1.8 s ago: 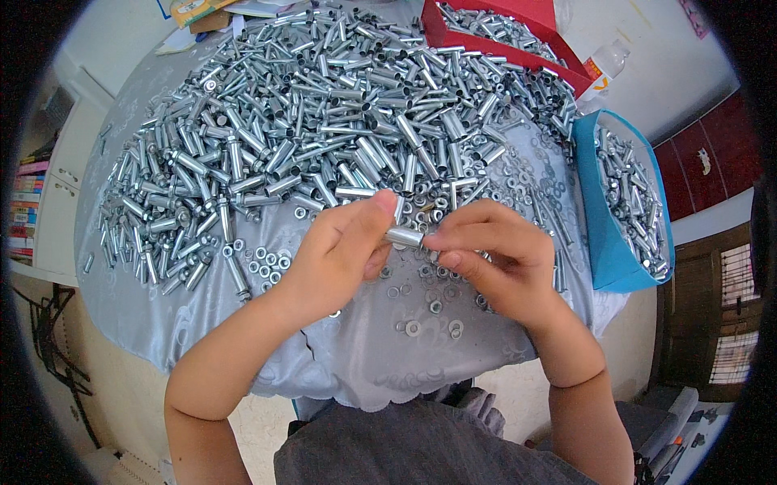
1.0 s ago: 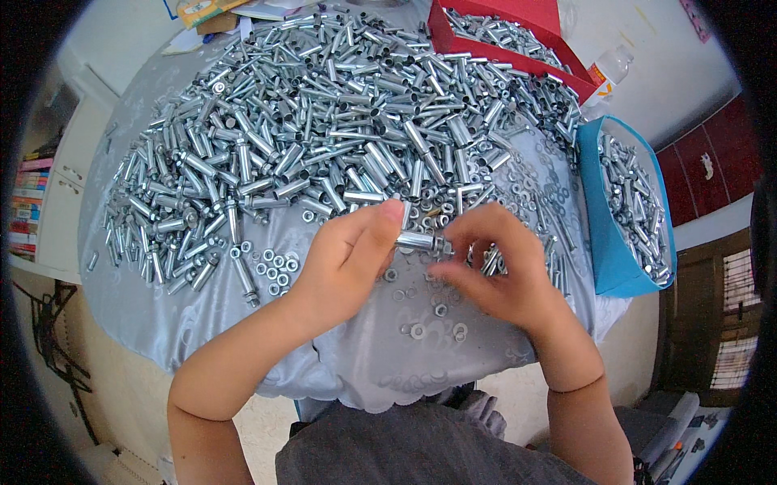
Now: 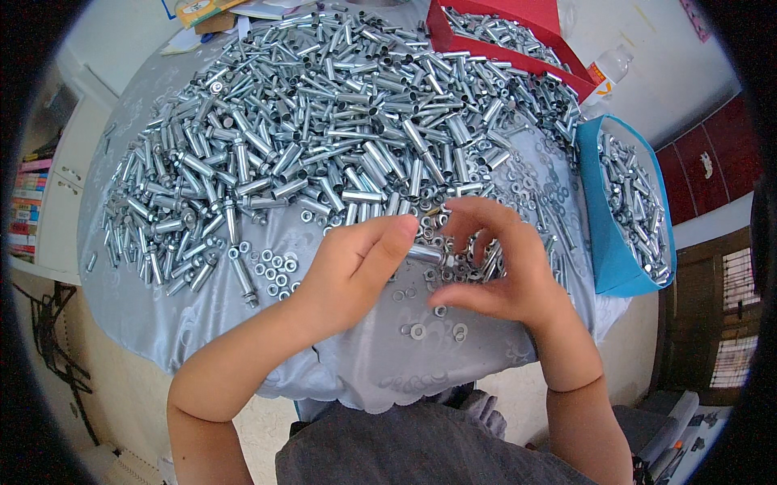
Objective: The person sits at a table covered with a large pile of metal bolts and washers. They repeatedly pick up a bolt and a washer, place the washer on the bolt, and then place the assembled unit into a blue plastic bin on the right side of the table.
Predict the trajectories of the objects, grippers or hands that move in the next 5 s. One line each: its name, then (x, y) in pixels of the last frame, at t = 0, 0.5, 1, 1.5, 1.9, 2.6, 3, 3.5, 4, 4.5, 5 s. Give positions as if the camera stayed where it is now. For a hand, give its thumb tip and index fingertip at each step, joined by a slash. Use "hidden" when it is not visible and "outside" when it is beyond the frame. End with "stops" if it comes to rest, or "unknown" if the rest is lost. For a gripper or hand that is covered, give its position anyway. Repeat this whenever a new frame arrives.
silver sleeve anchor bolt with nut: (424, 252) (428, 252) (436, 259) (306, 142) (283, 127) stops
silver metal sleeve: (403, 209) (403, 209) (403, 209) (403, 209) (403, 209) (403, 205) (394, 210) (391, 204) (401, 249) (400, 227) (400, 206)
silver threaded bolt: (458, 203) (458, 203) (458, 203) (458, 203) (458, 203) (458, 199) (456, 209) (466, 236) (451, 233) (433, 230) (416, 226)
left hand: (406, 226)/(408, 251) (410, 231)/(410, 246) (419, 244)/(403, 264) (267, 146)/(323, 170) (401, 232)/(386, 204) (384, 223)/(380, 209) (398, 222)/(390, 202) (396, 218)/(400, 200) (425, 265)/(427, 206) (411, 238)/(418, 208) (380, 188)/(388, 173)
right hand: (437, 275)/(448, 242) (434, 277)/(448, 248) (432, 282)/(445, 252) (516, 199)/(485, 253) (513, 188)/(502, 234) (455, 219)/(474, 209) (450, 219)/(462, 212) (463, 231)/(464, 225) (457, 247)/(462, 220) (460, 284)/(456, 266) (448, 295)/(441, 284)

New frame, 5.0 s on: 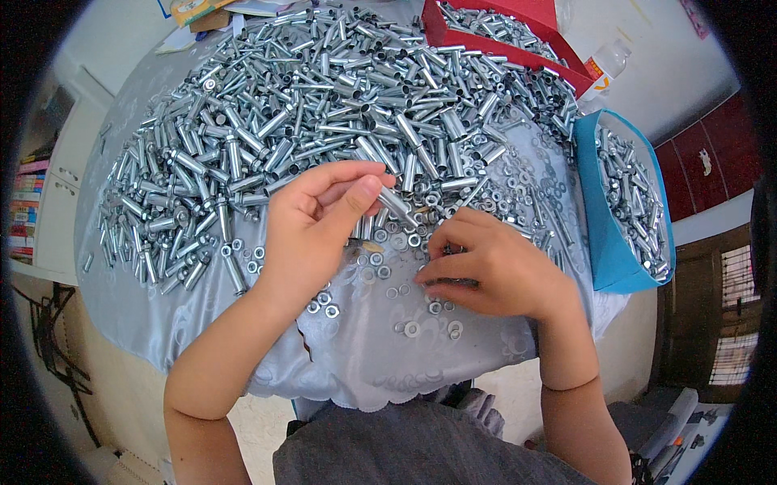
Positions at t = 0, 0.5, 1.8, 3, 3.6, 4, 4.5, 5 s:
silver metal sleeve: (392, 201) (389, 202) (409, 211) (353, 212) (373, 230) (395, 252) (398, 260) (381, 236)
silver threaded bolt: (409, 222) (407, 222) (435, 219) hidden (386, 231) (411, 256) (417, 263) (403, 241)
flat silver washer: hidden (420, 279) (445, 220) hidden (386, 230) (405, 253) (406, 261) (391, 237)
thin silver spring washer: hidden hidden (406, 289) (406, 290) (416, 278) (420, 258) (412, 261) (398, 240)
left hand: (371, 183)/(380, 169) (370, 180)/(379, 167) (371, 186)/(390, 186) (348, 169)/(344, 232) (368, 191)/(371, 244) (391, 220)/(382, 267) (395, 225)/(384, 268) (371, 196)/(377, 248)
right hand: (442, 292)/(435, 281) (447, 288)/(428, 279) (446, 231)/(459, 215) (429, 295)/(423, 282) (426, 289)/(425, 270) (428, 266)/(430, 244) (420, 276)/(426, 254) (430, 276)/(423, 247)

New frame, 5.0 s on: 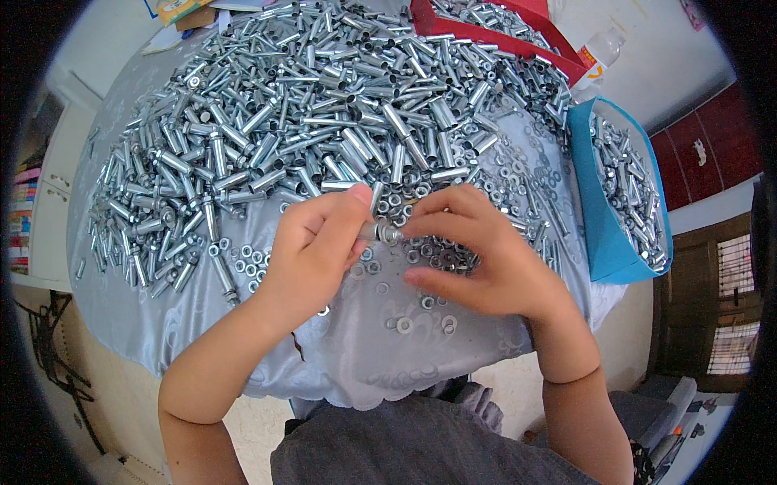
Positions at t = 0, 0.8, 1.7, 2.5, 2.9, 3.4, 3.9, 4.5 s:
silver metal sleeve: (369, 230) (373, 231) (390, 250) (387, 257) (386, 250) (388, 251) stops
silver threaded bolt: (392, 235) (397, 234) (408, 252) (407, 264) (410, 256) (412, 253) (410, 259) (412, 264)
flat silver washer: (380, 232) (386, 232) (402, 251) (398, 261) (398, 252) (401, 252) (399, 256) (402, 260)
thin silver spring washer: (387, 234) (391, 233) (404, 251) (402, 262) (402, 253) (405, 252) (405, 256) (404, 261)
left hand: (358, 189)/(366, 243) (365, 195)/(368, 235) (387, 214)/(374, 266) (382, 218)/(378, 268) (378, 209)/(379, 258) (381, 213)/(382, 261) (381, 212)/(379, 264) (385, 217)/(377, 271)
right hand: (422, 271)/(414, 240) (427, 261)/(429, 239) (425, 264)/(427, 240) (421, 276)/(416, 247) (415, 281)/(413, 241) (417, 272)/(422, 244) (408, 279)/(417, 244) (415, 274)/(416, 238)

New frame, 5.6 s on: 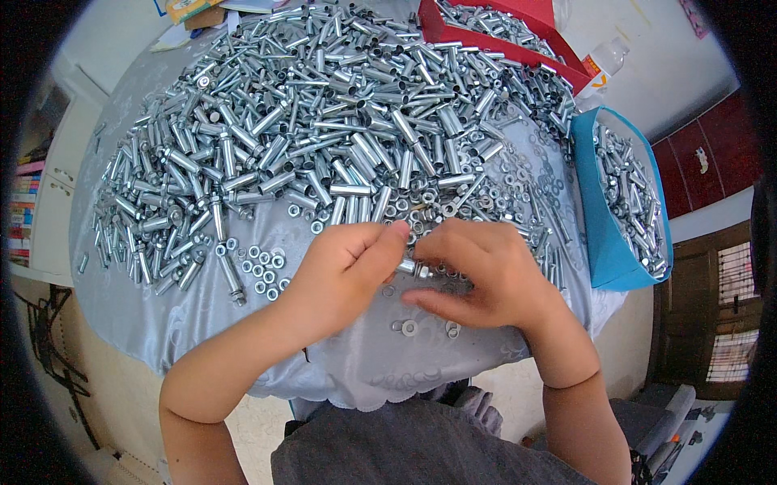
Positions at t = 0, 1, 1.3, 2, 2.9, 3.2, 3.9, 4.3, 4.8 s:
silver metal sleeve: (406, 264) (411, 278) (412, 282) (413, 287) (414, 280) (415, 280) (437, 260) (449, 248) hidden
silver threaded bolt: (425, 272) (432, 285) (434, 290) (435, 292) (438, 288) (438, 284) (456, 254) (466, 238) hidden
flat silver washer: (416, 268) (425, 280) (423, 286) (424, 290) (424, 282) (426, 280) (448, 255) (461, 241) hidden
thin silver spring washer: (419, 269) (424, 283) (426, 287) hidden (427, 283) hidden hidden hidden hidden
silver hex nut: (424, 270) (431, 280) (431, 288) (432, 291) (432, 285) (432, 281) (454, 254) (466, 238) hidden
left hand: (403, 231)/(388, 277) (410, 246)/(391, 278) (409, 251)/(395, 278) (409, 258)/(393, 278) (408, 252)/(390, 273) (407, 254)/(391, 269) (402, 283)/(384, 278) (431, 272)/(398, 288) (228, 103)/(280, 136)
right hand: (418, 288)/(429, 263) (422, 303)/(438, 278) (422, 311)/(435, 283) (419, 310)/(425, 274) (415, 306)/(436, 283) (419, 308)/(444, 296) (422, 288)/(439, 324) (470, 221)/(471, 275) (497, 182)/(494, 226)

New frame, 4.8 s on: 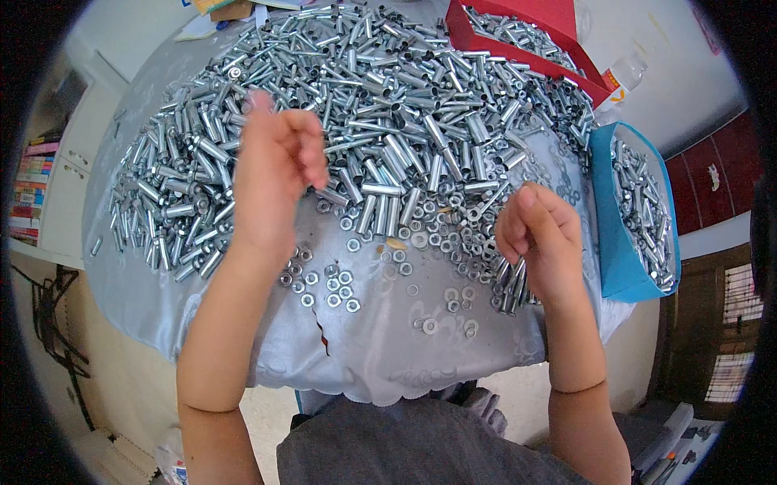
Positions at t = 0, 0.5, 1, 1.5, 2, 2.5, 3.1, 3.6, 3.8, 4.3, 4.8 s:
silver metal sleeve: (367, 215) (367, 215) (382, 215) (383, 222) (377, 227) (386, 235) (393, 232) (391, 230) (392, 228) (397, 227) (422, 244)
silver threaded bolt: (494, 198) (494, 198) (494, 198) (494, 198) (494, 198) hidden hidden (505, 197) (508, 199) (516, 207) (484, 234)
left hand: (267, 96)/(316, 132) (393, 204)/(376, 195) (387, 226)/(374, 211) (386, 229)/(372, 218) (392, 223)/(380, 217) (402, 230)/(387, 226) (400, 228)/(391, 222) (405, 228)/(393, 223) (404, 227)/(392, 220) (410, 230)/(401, 218) (432, 265)/(425, 234)
right hand: (521, 190)/(516, 230) (523, 192)/(516, 233) (525, 191)/(524, 237) (515, 199)/(510, 240) (505, 209)/(510, 191) (485, 205)/(483, 184) (526, 191)/(524, 182) (505, 222)/(511, 212) (504, 220)/(510, 211) (522, 185)/(515, 185) (464, 249)/(461, 231)

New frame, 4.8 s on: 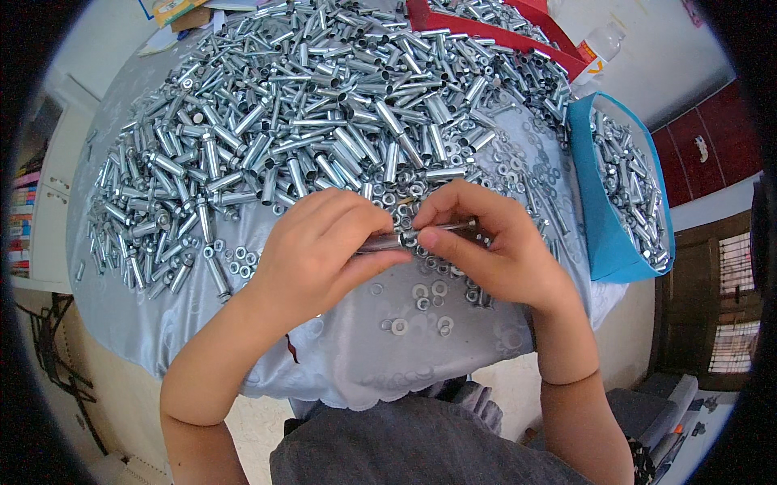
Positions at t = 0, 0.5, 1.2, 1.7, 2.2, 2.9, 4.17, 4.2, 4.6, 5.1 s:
silver metal sleeve: (380, 242) (370, 241) (384, 225) (359, 273) (314, 245) (309, 239) (315, 248) (315, 247) (329, 242) (333, 230)
silver threaded bolt: (444, 227) (404, 215) (403, 243) (403, 264) (373, 229) (369, 216) (375, 221) (375, 220) hidden hidden
left hand: (395, 263)/(382, 231) (389, 252)/(385, 216) (393, 249)/(392, 188) (406, 280)/(364, 275) (351, 217)/(344, 239) (351, 205)/(332, 234) (361, 219)/(325, 243) (362, 221)/(325, 245) (372, 223)/(332, 243) (372, 216)/(335, 229)
right hand: (426, 244)/(421, 224) (419, 264)/(413, 174) (414, 262)/(411, 223) (418, 281)/(411, 266) (447, 293)/(435, 277) (458, 307)/(448, 280) (460, 292)/(461, 283) (461, 292)/(461, 283) (474, 298)/(469, 281) (470, 287)/(469, 278)

